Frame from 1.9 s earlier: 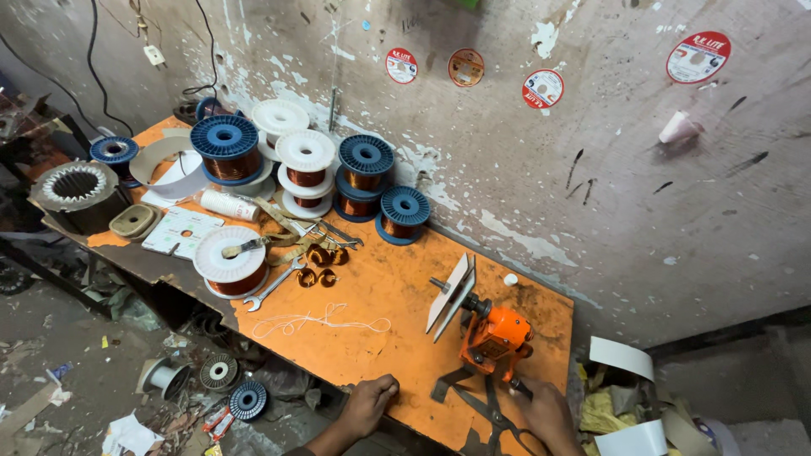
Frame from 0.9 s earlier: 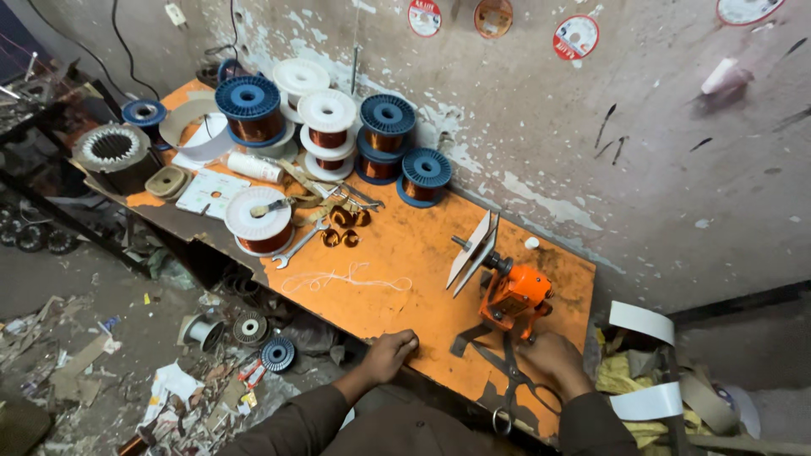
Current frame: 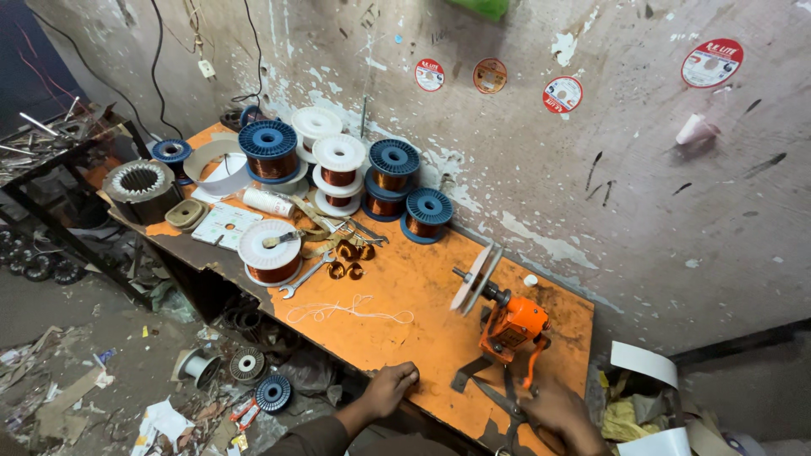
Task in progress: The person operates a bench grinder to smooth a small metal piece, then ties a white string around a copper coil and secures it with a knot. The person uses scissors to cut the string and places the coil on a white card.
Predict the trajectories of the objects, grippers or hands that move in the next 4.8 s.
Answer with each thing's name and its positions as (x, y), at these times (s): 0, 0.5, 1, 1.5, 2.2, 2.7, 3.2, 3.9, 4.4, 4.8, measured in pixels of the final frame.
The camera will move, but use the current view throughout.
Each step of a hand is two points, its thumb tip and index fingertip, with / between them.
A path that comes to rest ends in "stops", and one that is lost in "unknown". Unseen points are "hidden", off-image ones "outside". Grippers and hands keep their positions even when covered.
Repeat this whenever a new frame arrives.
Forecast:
orange winder crank handle: (530, 374) (581, 327) (576, 372) (569, 377) (536, 396) (585, 338) (532, 378) (558, 385) (554, 350) (541, 391)
white coil former plates: (476, 279) (476, 291) (470, 298) (470, 296) (472, 299) (474, 296) stops
right hand: (518, 399)/(526, 387) (587, 330)/(594, 318) (601, 390)/(587, 377) (603, 420)/(567, 393) (567, 436)/(547, 416) (581, 349)/(574, 343) (549, 398)/(544, 388) (583, 408)/(574, 400) (559, 378)/(552, 365) (582, 419)/(564, 408)

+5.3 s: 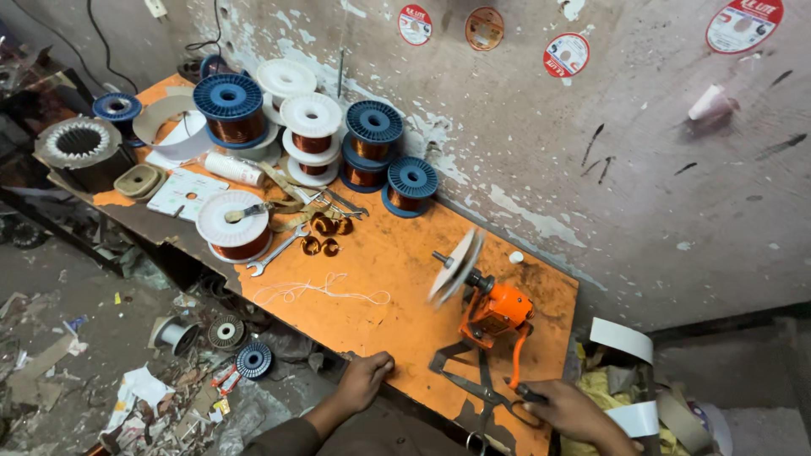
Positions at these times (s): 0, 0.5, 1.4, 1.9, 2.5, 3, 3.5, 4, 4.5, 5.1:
orange winder crank handle: (517, 370) (551, 297) (526, 358) stops
thin copper wire strand: hidden hidden hidden hidden hidden (416, 342) (401, 343) (401, 347) (408, 337) (420, 316)
left hand: (393, 362)/(390, 366) (390, 362)/(389, 369) (385, 387)/(383, 390) (439, 257)/(442, 258) (391, 257)/(400, 228) (399, 255)/(397, 250) (406, 261)/(406, 255) (313, 228)/(307, 224) (424, 279)/(426, 270) (421, 345)/(418, 346)
right hand: (519, 405)/(518, 394) (554, 301)/(556, 278) (424, 334)/(419, 322) (419, 342)/(409, 343) (397, 352)/(387, 356) (408, 362)/(396, 363) (401, 368)/(388, 370) (393, 375)/(380, 377) (394, 376)/(384, 374) (390, 383)/(380, 381)

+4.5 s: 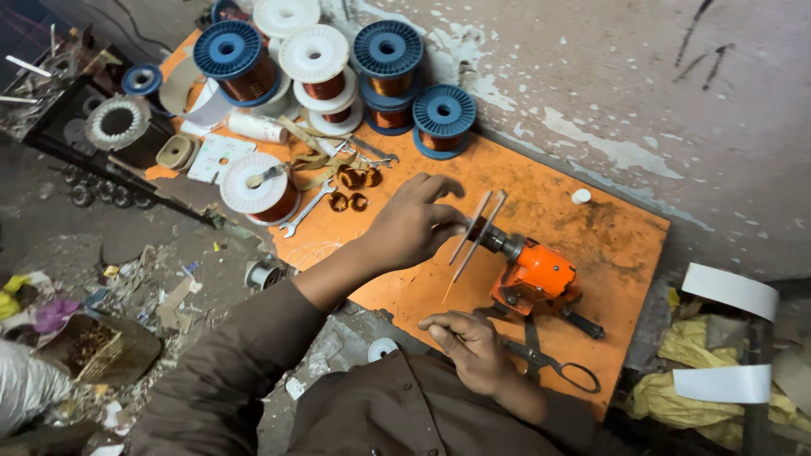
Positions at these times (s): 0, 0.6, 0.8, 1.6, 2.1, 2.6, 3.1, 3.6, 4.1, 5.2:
thin copper wire strand: (449, 290) (463, 268) (473, 259) (482, 245) (477, 247) (472, 249) hidden hidden hidden hidden
left hand: (458, 232)/(460, 222) (458, 301)/(455, 302) (466, 308)/(464, 300) (465, 254)/(473, 250) (472, 292)/(467, 288) (471, 275)/(472, 277) (456, 276)/(455, 271) (449, 287)/(451, 284) (458, 289)/(460, 286) (405, 312)/(409, 316)
right hand: (433, 330)/(425, 326) (436, 332)/(427, 328) (454, 309)/(444, 301) (476, 263)/(475, 252) (469, 278)/(457, 274) (455, 288)/(446, 292) (466, 286)/(455, 287) (469, 296)/(457, 291) (467, 294)/(456, 293) (535, 403)/(574, 378)

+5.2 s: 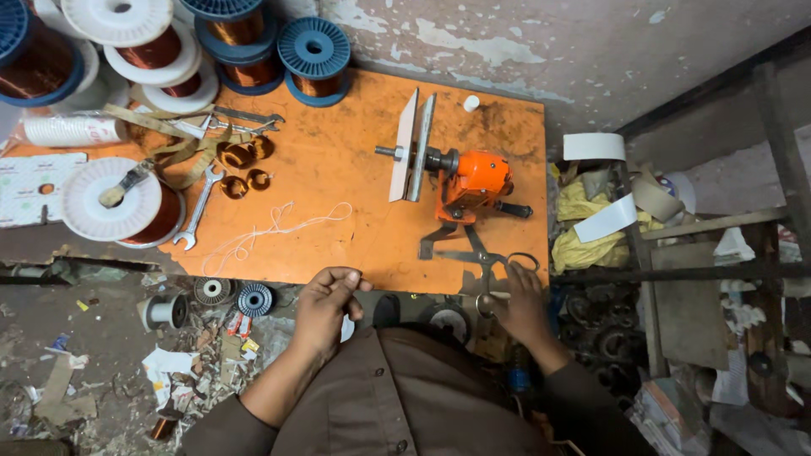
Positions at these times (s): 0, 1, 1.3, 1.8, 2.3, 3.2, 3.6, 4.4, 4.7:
large metal scissors: (488, 261) (440, 303) (450, 303) (492, 248) (491, 238) (493, 256) stops
thin copper wire strand: hidden hidden hidden hidden hidden (436, 245) (429, 239) (408, 221) (426, 206)
left hand: (354, 274)/(359, 276) (379, 290)/(383, 289) (381, 292)/(383, 293) (435, 296)/(437, 298) (408, 231)/(415, 211) (432, 251)/(430, 254) (437, 281)/(434, 262) (384, 236)/(411, 215) (415, 221)/(412, 214)
right hand: (487, 298)/(509, 264) (461, 350)/(471, 311) (466, 335)/(483, 313) (474, 276)/(475, 261) (459, 238)/(460, 241) (447, 254)/(442, 255) (444, 258)/(435, 260) (410, 234)/(403, 230) (435, 210)/(442, 205)

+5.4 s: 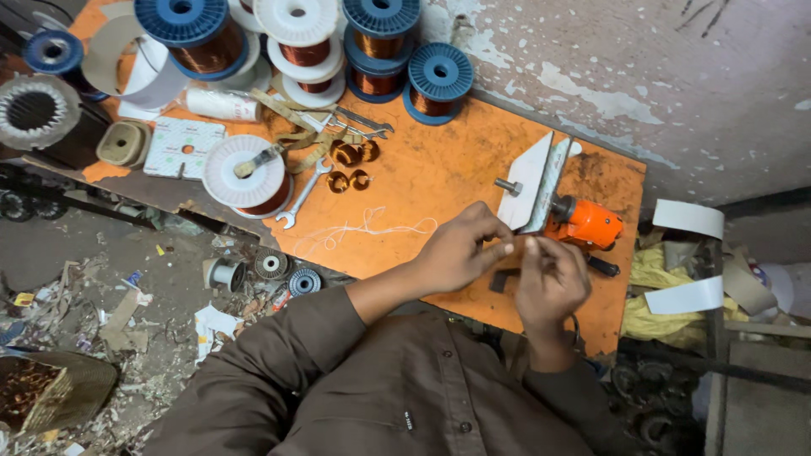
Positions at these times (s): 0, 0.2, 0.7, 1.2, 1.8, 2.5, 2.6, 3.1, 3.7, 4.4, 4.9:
white string: (362, 229) (362, 229) (362, 229) (366, 231) (452, 242) (451, 270) (446, 271) (452, 289) (478, 278) (465, 199) (441, 191)
thin copper wire strand: (521, 236) (504, 237) (496, 229) hidden hidden hidden hidden hidden hidden hidden hidden
left hand: (509, 249)/(510, 240) (492, 245)/(500, 239) (490, 243)/(492, 231) (322, 223)/(316, 214) (350, 238)/(359, 237) (344, 235)/(341, 235) (344, 235)/(338, 233) (412, 275)/(411, 274) (388, 261)/(387, 265) (301, 254)/(305, 252) (385, 303)/(369, 280)
right hand: (523, 240)/(531, 237) (504, 252)/(511, 246) (452, 262)/(457, 257) (417, 234)/(419, 232) (562, 248)/(565, 237) (566, 307)/(569, 298) (553, 308)/(555, 303) (457, 317)/(466, 283) (573, 305)/(569, 299) unknown

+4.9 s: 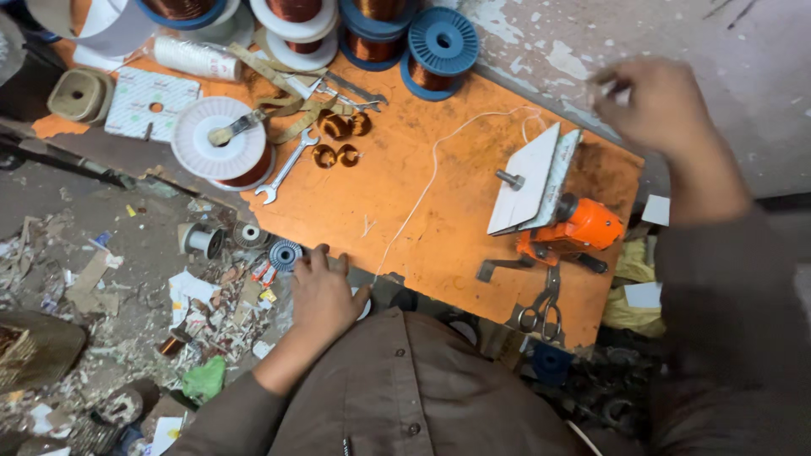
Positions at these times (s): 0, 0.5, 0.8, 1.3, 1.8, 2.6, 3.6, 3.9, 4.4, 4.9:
white coil former plates: (533, 181) (525, 179) (525, 180) (523, 203) (520, 199) (523, 200) (521, 197) (523, 200) stops
left hand: (367, 283)/(352, 258) (488, 181)/(491, 170) (486, 177)/(488, 170) (495, 179)/(497, 169) (498, 183)/(475, 151) (508, 178)/(475, 139) (506, 181)/(483, 158) (510, 181)/(485, 157) (506, 130)/(493, 137) (507, 138)/(492, 147)
right hand: (592, 107)/(592, 81) (525, 226)/(530, 210) (545, 208)/(556, 187) (508, 167)/(517, 157) (518, 168)/(519, 156) (527, 168)/(524, 158) (535, 166)/(522, 158) (533, 172)/(525, 161) stops

